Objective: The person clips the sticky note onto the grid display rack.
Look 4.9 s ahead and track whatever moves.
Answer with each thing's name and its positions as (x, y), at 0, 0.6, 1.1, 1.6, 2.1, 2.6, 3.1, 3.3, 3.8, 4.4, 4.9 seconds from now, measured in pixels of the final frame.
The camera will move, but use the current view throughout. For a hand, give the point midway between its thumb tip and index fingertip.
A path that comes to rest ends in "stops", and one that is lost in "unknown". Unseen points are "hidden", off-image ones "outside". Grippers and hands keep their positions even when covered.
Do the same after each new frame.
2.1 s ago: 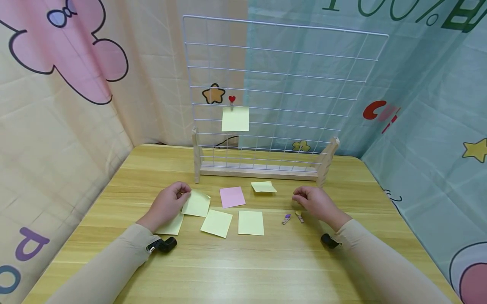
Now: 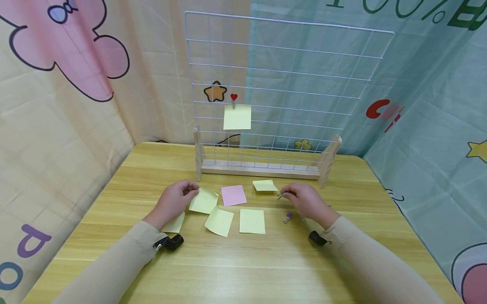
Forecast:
yellow sticky note: (203, 201) (215, 185) (230, 168) (245, 137) (257, 122) (261, 119) (264, 119) stops
teal heart clothespin: (282, 196) (274, 178) (271, 156) (279, 121) (271, 107) stops
yellow sticky note: (219, 221) (228, 216) (224, 223) stops
left hand: (195, 191) (206, 177) (220, 159) (234, 131) (248, 114) (253, 113) (255, 112) stops
right hand: (281, 196) (273, 179) (271, 155) (281, 120) (272, 104) (270, 100) stops

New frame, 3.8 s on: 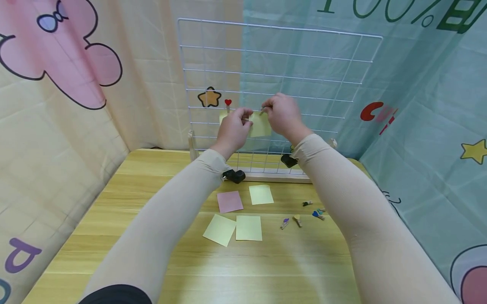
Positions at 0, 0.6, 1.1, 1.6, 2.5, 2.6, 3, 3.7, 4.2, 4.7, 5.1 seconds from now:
left hand: (252, 116) (252, 116) (251, 116) (250, 118) (245, 121) (242, 124) (226, 137) (195, 164) (179, 196) (175, 214) (171, 221)
right hand: (262, 108) (262, 106) (263, 105) (263, 108) (263, 108) (264, 109) (272, 125) (289, 164) (303, 192) (308, 205) (310, 211)

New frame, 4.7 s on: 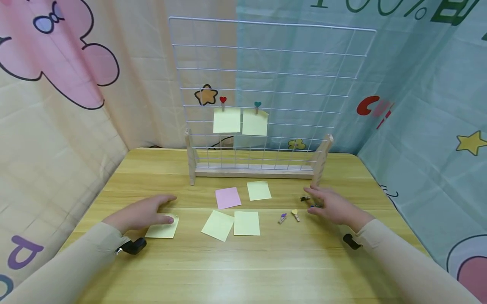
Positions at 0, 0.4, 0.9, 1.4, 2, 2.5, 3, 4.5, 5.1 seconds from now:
yellow sticky note: (163, 227) (163, 227) (163, 227) (163, 227) (164, 228) (166, 226) (168, 219) (173, 210) (175, 204)
blue heart clothespin: (314, 210) (314, 210) (314, 210) (314, 210) (314, 210) (314, 211) (314, 213) (310, 199) (311, 198)
left hand: (173, 210) (169, 217) (168, 220) (168, 223) (167, 225) (166, 226) (165, 224) (169, 202) (169, 195)
right hand: (305, 200) (307, 206) (308, 208) (308, 211) (313, 210) (316, 212) (314, 214) (306, 202) (305, 200)

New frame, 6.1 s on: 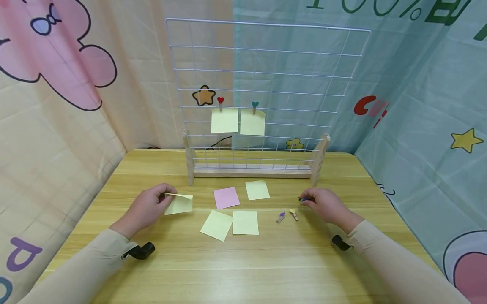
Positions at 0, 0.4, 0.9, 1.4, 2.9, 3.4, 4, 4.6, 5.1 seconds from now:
yellow sticky note: (179, 203) (179, 204) (179, 204) (180, 204) (188, 199) (191, 198) stops
left hand: (172, 196) (173, 196) (173, 194) (174, 194) (178, 192) (178, 191) (182, 188) stops

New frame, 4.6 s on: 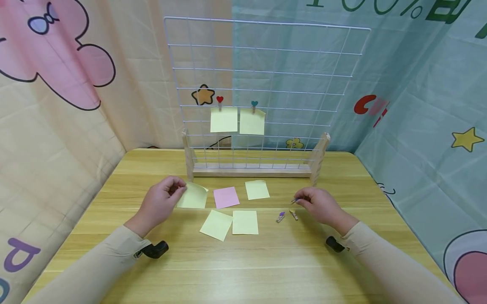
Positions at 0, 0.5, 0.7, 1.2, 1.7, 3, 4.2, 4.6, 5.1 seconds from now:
yellow sticky note: (193, 196) (194, 196) (194, 196) (196, 197) (196, 197) (200, 197) (224, 185) (242, 169) (263, 146)
blue heart clothespin: (296, 201) (296, 201) (295, 201) (294, 202) (294, 202) (293, 202) (290, 191) (289, 175) (288, 151)
left hand: (181, 189) (182, 190) (183, 190) (185, 191) (186, 190) (190, 190) (216, 178) (232, 163) (254, 140)
right hand: (295, 202) (295, 203) (294, 203) (294, 203) (293, 204) (292, 203) (290, 191) (290, 176) (287, 152)

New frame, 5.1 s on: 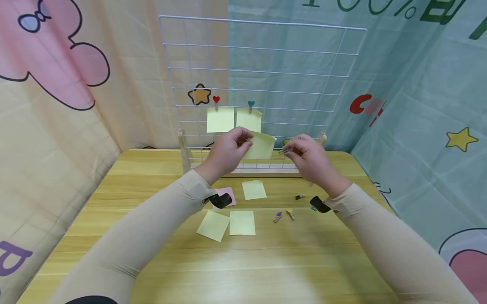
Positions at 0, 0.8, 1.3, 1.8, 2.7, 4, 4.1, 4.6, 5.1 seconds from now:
yellow sticky note: (259, 146) (272, 125) stops
blue heart clothespin: (285, 151) (278, 115) (274, 111) (276, 108) stops
left hand: (251, 141) (264, 120) (264, 118) stops
right hand: (284, 152) (278, 114) (275, 108) (277, 106) (276, 106) stops

